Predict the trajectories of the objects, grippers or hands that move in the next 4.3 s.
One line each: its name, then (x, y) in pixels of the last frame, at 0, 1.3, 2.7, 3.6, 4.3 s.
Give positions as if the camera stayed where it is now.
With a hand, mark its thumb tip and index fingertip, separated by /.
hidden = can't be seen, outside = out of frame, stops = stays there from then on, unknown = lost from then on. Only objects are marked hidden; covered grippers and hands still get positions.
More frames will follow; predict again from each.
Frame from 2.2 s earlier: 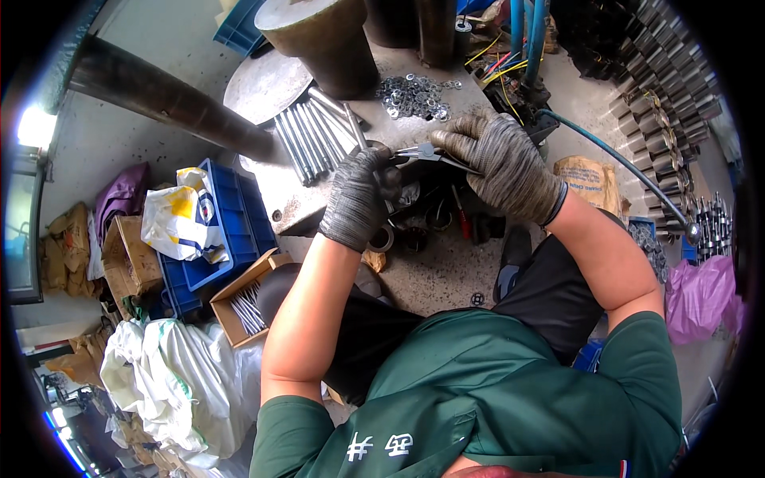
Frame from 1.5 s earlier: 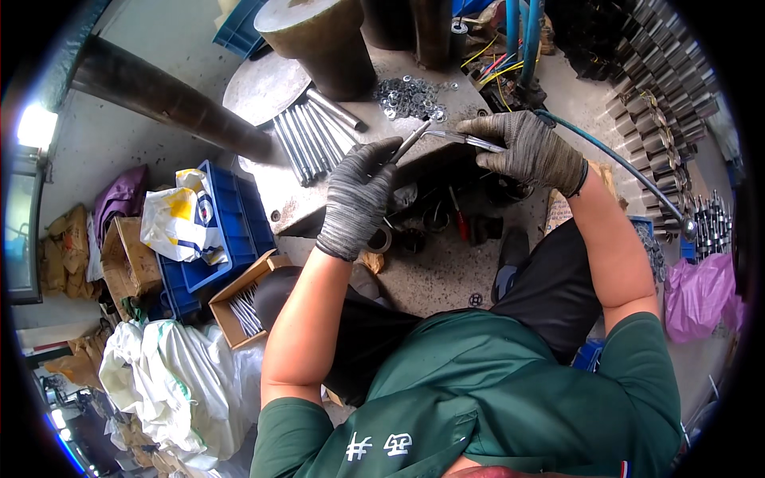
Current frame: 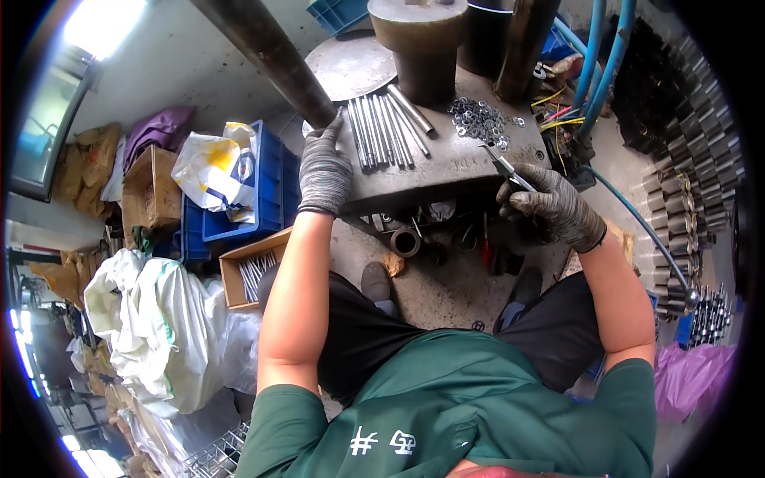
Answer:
metal snap-ring pliers: (506, 167) (500, 181) (561, 144) (553, 150) (552, 153)
left hand: (337, 151)/(340, 124) (357, 140)/(347, 118) (470, 137)/(466, 127) (461, 135)/(458, 125) (455, 150)/(455, 142)
right hand: (515, 198)/(499, 176) (513, 193)/(510, 176) (553, 146)/(544, 148) (546, 153)/(536, 153) (545, 156)/(530, 158)

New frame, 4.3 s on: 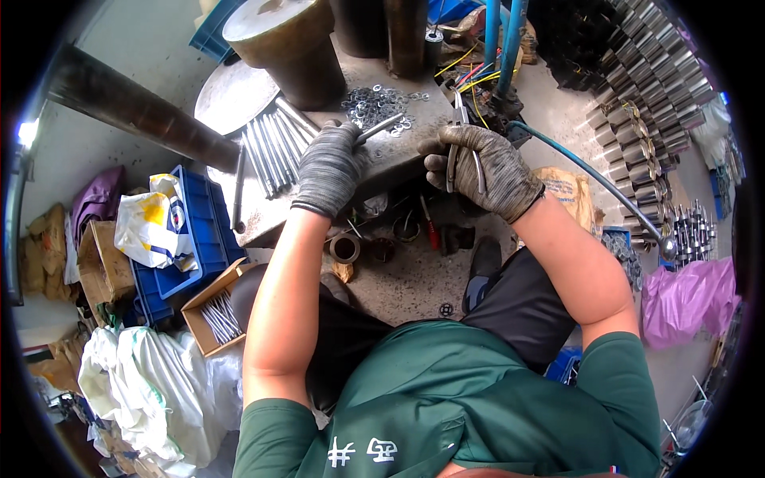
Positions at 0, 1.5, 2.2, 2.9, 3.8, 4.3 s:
metal snap-ring pliers: (461, 122) (393, 154) (430, 163) (405, 186) (403, 182) (399, 184)
slim steel shaft: (361, 137) (325, 144) (375, 168) (380, 165) (371, 150) (371, 147)
left hand: (358, 147)/(357, 138) (345, 148)/(354, 149) (363, 177)/(367, 159) (357, 179)/(376, 157) (344, 162)/(372, 143) (345, 171)/(359, 142)
right hand: (453, 128)/(437, 135) (428, 166)/(401, 139) (458, 188)/(429, 155) (436, 211)/(400, 176) (433, 210)/(393, 173) (428, 214)/(386, 176)

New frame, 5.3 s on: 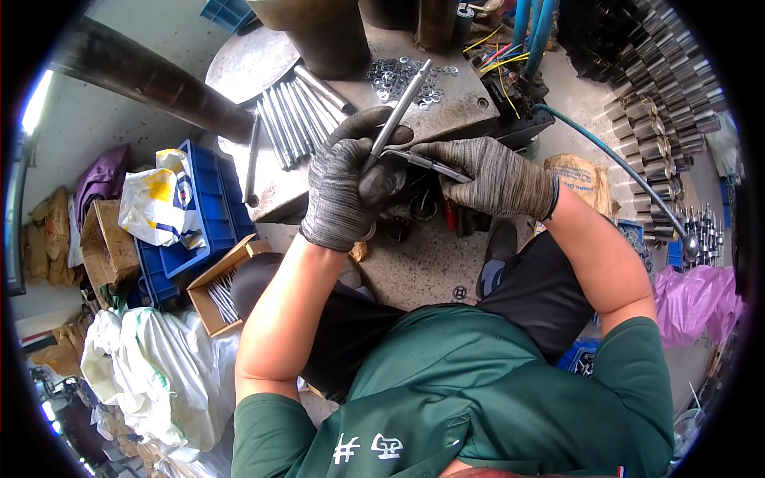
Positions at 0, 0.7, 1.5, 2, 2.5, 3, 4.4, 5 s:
metal snap-ring pliers: (424, 161) (440, 141) (490, 90) (429, 140) (425, 142) (441, 134) (446, 173) (478, 119)
slim steel shaft: (394, 119) (371, 111) (409, 159) (351, 139) (349, 137) (358, 131) (399, 166) (253, 141)
left hand: (368, 144)/(385, 114) (369, 118)/(381, 91) (408, 154)/(410, 139) (374, 136)/(382, 138) (375, 131)/(386, 134) (379, 131)/(384, 130) (389, 158)/(407, 156) (245, 159)/(244, 130)
right hand: (451, 188)/(412, 152) (458, 178)/(434, 153) (495, 118)/(475, 104) (468, 164)/(434, 122) (462, 166)/(428, 123) (469, 151)/(444, 112) (477, 199)/(441, 161) (494, 159)/(468, 136)

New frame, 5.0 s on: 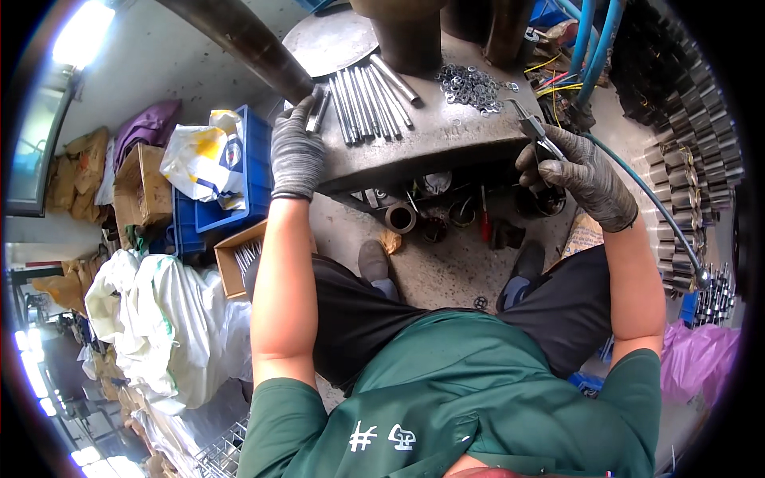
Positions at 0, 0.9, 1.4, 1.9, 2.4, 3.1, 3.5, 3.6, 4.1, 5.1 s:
metal snap-ring pliers: (534, 130) (564, 121) (576, 135) (567, 130) (559, 128) (529, 100) (503, 118) (503, 129) (468, 155) (462, 155)
slim steel shaft: (319, 115) (327, 133) stops
left hand: (310, 129)/(314, 103) (439, 235)/(446, 222) (434, 234)/(428, 226) (437, 226)/(439, 212) (435, 222)/(436, 218) (463, 241)/(462, 232) (421, 158)/(420, 155) (424, 154)/(423, 154) (415, 149)/(417, 146) (420, 150)/(416, 143)
right hand: (544, 166)/(523, 144) (566, 172)/(542, 135) (575, 173)/(551, 120) (572, 169)/(555, 127) (565, 165)/(552, 124) (536, 126)/(518, 114) (514, 157)/(496, 130) (507, 176)/(492, 136) (505, 179)/(477, 140) (503, 177)/(471, 140)

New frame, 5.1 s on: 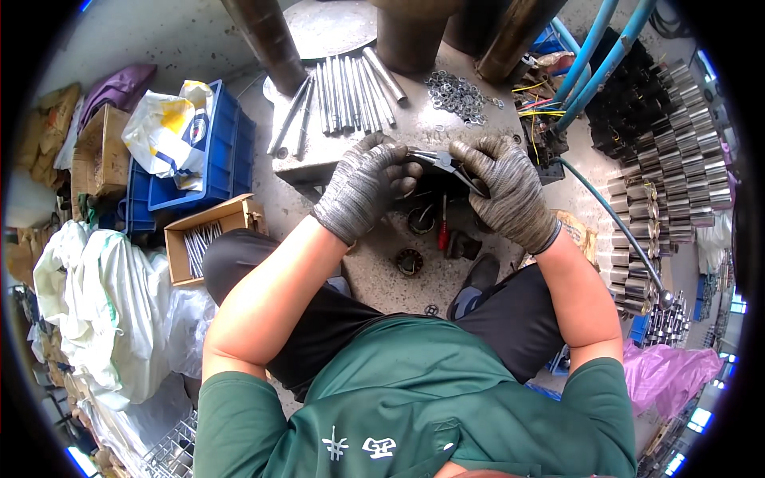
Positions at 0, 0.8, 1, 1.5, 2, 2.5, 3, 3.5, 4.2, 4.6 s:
metal snap-ring pliers: (443, 160) (439, 161) (438, 162) (484, 140) (472, 150) (484, 148) (483, 144) (498, 143) (484, 179) (450, 199)
slim steel shaft: hidden hidden hidden hidden (306, 90) (303, 78) (359, 90) (410, 130) (434, 162) (448, 164)
left hand: (401, 149)/(396, 142) (398, 149)/(393, 146) (399, 149)/(394, 147) (343, 102)/(322, 91) (316, 114)/(325, 94) (289, 75)/(289, 66) (378, 114)/(378, 84) (392, 145)/(396, 137) (414, 173)/(427, 158) (429, 168)/(446, 162)
right hand: (481, 188)/(456, 147) (478, 188)/(452, 148) (479, 185)/(451, 149) (490, 168)/(485, 134) (480, 174)/(477, 140) (490, 170)/(484, 137) (491, 174)/(486, 134) (504, 175)/(501, 140) (501, 209)/(490, 169) (472, 228)/(454, 193)

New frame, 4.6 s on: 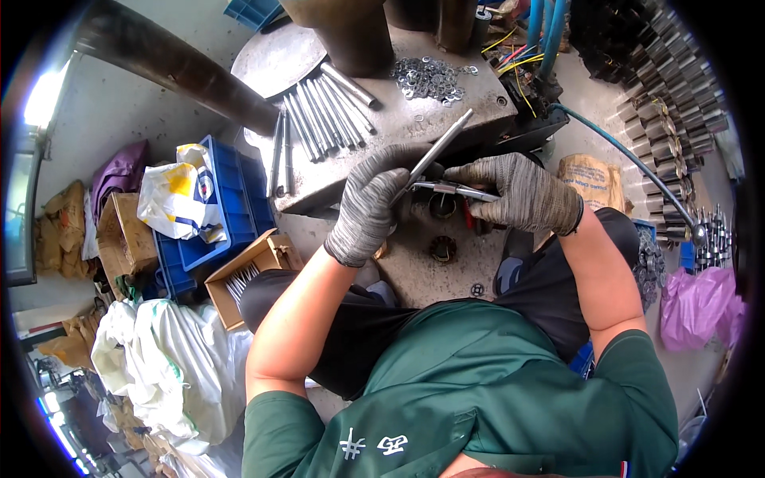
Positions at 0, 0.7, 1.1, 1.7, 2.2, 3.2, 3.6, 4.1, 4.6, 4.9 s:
metal snap-ring pliers: (447, 188) (451, 178) (445, 151) (420, 146) (458, 116) (434, 146) (433, 151) (444, 147) (468, 132) (463, 158)
slim steel shaft: (430, 157) (425, 148) (367, 126) (358, 99) (360, 105) (363, 131) (365, 130) (376, 129) (400, 149) (415, 161)
left hand: (410, 169)/(430, 154) (394, 159)/(416, 138) (346, 145)/(372, 110) (355, 126)/(369, 93) (383, 143)/(381, 115) (387, 144)/(389, 145) (390, 149)/(384, 147) (393, 148)/(396, 142) (393, 163)/(395, 143) (398, 173)/(407, 151)
right hand: (477, 211)/(450, 180) (478, 203)/(448, 162) (458, 189)/(441, 162) (437, 154)/(425, 135) (440, 137)/(443, 125) (462, 170)/(440, 126) (462, 171)/(439, 132) (468, 162)/(448, 129) (487, 155)/(468, 121) (484, 181)/(459, 148)

